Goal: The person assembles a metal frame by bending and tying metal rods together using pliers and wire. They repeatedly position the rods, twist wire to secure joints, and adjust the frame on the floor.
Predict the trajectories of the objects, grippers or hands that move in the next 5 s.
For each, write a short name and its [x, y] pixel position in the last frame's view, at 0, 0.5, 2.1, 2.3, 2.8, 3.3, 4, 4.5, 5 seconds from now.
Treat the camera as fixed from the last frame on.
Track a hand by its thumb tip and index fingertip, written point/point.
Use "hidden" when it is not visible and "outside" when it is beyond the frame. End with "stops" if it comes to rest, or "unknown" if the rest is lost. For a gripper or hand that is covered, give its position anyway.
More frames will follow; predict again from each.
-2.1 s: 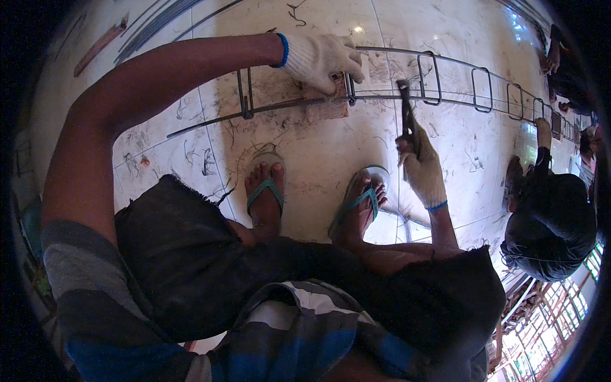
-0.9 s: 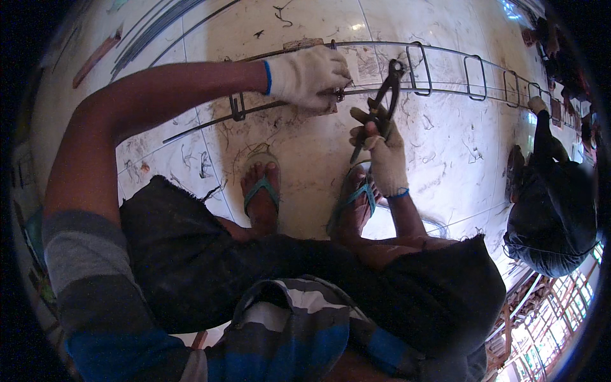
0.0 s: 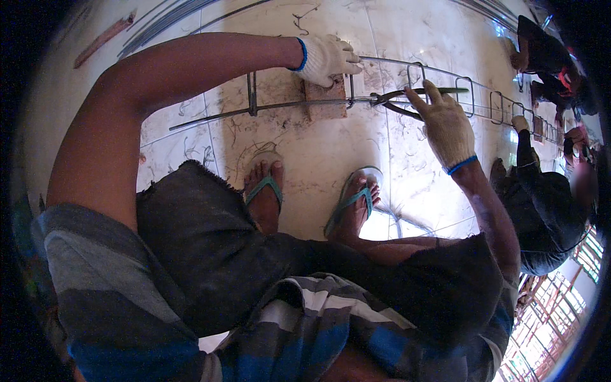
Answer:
green-handled pliers: [409, 101] [390, 77] [385, 83] [381, 81] [389, 112] [385, 118] [384, 142] [381, 148] [384, 132]
left hand: [327, 82]/[359, 69] [332, 85]/[359, 72] [343, 86]/[358, 72] [342, 86]/[356, 71] [339, 83]/[354, 69] [340, 80]/[355, 67] [342, 100]/[367, 84] [348, 122]/[371, 114] [350, 111]/[369, 93]
right hand: [433, 116]/[412, 89] [412, 83]/[389, 66] [402, 73]/[392, 63] [399, 72]/[388, 62] [406, 129]/[416, 129] [397, 131]/[398, 126] [383, 148]/[382, 165] [377, 163]/[378, 157] [394, 166]/[406, 130]

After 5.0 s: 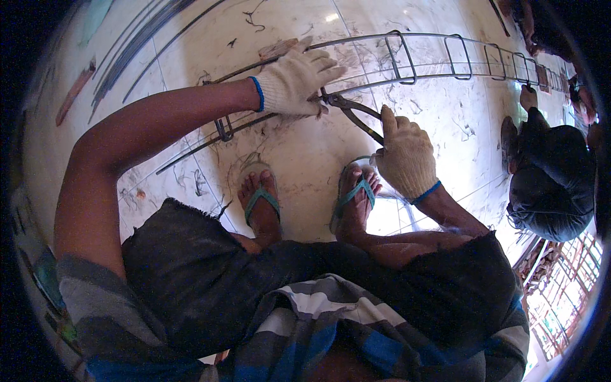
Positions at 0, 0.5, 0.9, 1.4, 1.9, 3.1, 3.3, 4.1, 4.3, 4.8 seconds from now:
green-handled pliers: [365, 117] [369, 108] [363, 116] [363, 136] [371, 140] [368, 119] [369, 117] [362, 140] [371, 161] [377, 143]
left hand: [323, 102]/[339, 77] [319, 106]/[328, 90] [316, 106]/[326, 92] [317, 107]/[341, 84] [331, 124]/[361, 107] [313, 94]/[326, 85] [314, 94]/[326, 86] [324, 120]/[363, 100] [356, 141]/[375, 134] [358, 134]/[366, 121]
right hand: [383, 152]/[388, 110] [390, 126]/[386, 106] [382, 143]/[382, 128] [373, 142]/[358, 156] [378, 137]/[361, 156] [385, 137]/[390, 117] [385, 137]/[389, 121] [372, 148]/[359, 156] [376, 149]/[347, 154] [378, 158]/[392, 121]

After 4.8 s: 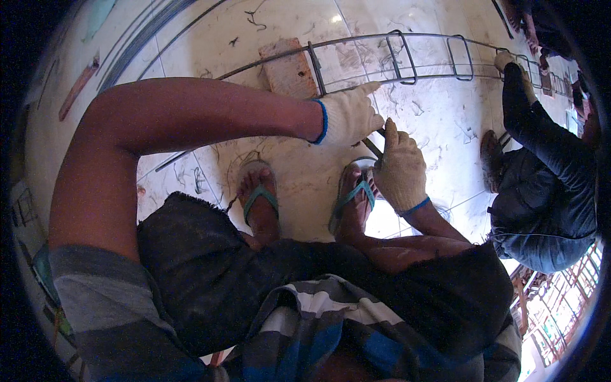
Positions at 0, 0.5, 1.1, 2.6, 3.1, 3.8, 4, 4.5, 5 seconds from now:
green-handled pliers: [376, 143] [362, 129] [354, 139] [351, 139] [354, 129] [357, 123] [367, 139] [345, 145] [351, 138]
left hand: [357, 133]/[365, 121] [298, 53]/[324, 38] [301, 54]/[327, 35] [299, 54]/[323, 38] [306, 57]/[327, 38] stops
right hand: [378, 158]/[392, 121] [371, 158]/[372, 152] [360, 152]/[342, 157] [355, 144]/[336, 155] [355, 162]/[361, 132] [358, 141]/[361, 121] [370, 140]/[351, 145] [345, 134]/[322, 143] [343, 149]/[352, 125]

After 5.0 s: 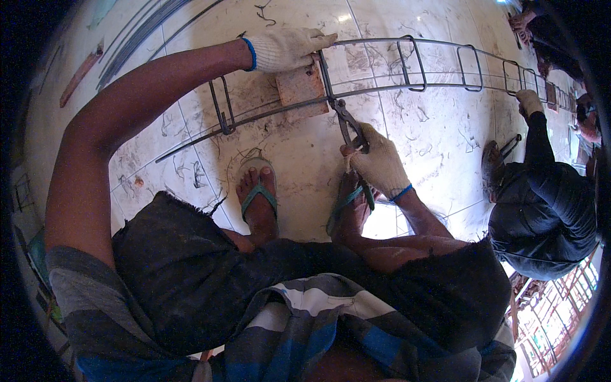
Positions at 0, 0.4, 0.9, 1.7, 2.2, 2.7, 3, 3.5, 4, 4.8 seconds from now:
green-handled pliers: [355, 141] [355, 129] [359, 148] [353, 139] [366, 146] [365, 151] [361, 154] [367, 174] [375, 162] [417, 133]
left hand: [313, 55]/[334, 35] [311, 56]/[334, 36] [310, 54]/[331, 37] [312, 55]/[333, 37] [307, 52]/[328, 34] [309, 54]/[331, 34] [306, 53]/[331, 34] [302, 36]/[318, 19] [297, 37]/[301, 33] [318, 43]/[318, 39]
right hand: [346, 153]/[357, 128] [352, 143]/[358, 128] [356, 140]/[340, 144] [357, 149]/[353, 132] [372, 127]/[341, 137] [370, 128]/[339, 142] [364, 138]/[336, 143] [370, 176]/[344, 169] [385, 162]/[351, 153] [411, 142]/[422, 127]

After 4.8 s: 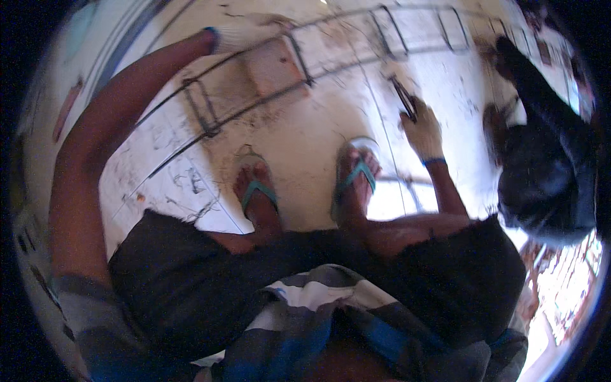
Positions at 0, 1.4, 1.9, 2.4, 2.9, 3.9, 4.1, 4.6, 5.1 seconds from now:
green-handled pliers: [407, 102] [414, 114] stops
thin piece of tie wire: hidden hidden hidden hidden hidden hidden hidden [257, 50] [278, 3]
left hand: [287, 30]/[289, 25] [252, 30]/[259, 23] [281, 39]/[286, 34] [261, 31]/[264, 25] [267, 29]/[267, 24] [271, 13]/[279, 12] outside/[272, 5] outside [247, 5]/[268, 20]
right hand: [404, 114]/[414, 97] [466, 216]/[476, 222] [476, 242]/[474, 248] [492, 232]/[487, 235] [510, 279]/[505, 284] [451, 45]/[431, 12] unknown

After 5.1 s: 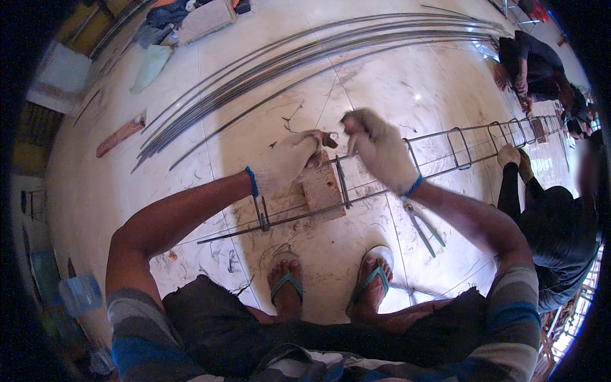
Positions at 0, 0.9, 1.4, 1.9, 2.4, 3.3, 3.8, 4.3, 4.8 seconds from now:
thin piece of tie wire: [339, 139] [325, 160] [322, 153] [340, 138] [354, 125] [331, 80] [282, 45] [285, 79] [321, 77]
left hand: [318, 135]/[329, 148] [309, 99]/[322, 100] [317, 109]/[325, 106] [320, 124]/[337, 145] [330, 138]/[347, 161] [277, 74]/[286, 81] [274, 52]/[287, 57] [268, 56]/[282, 50] [316, 83]/[324, 104]
right hand: [348, 133]/[345, 126] [332, 158]/[325, 161] [330, 155]/[324, 154] [357, 102]/[344, 105] [375, 69]/[357, 75] [396, 66]/[376, 73] [362, 103]/[349, 106] [341, 183]/[329, 182] [337, 81]/[322, 71]

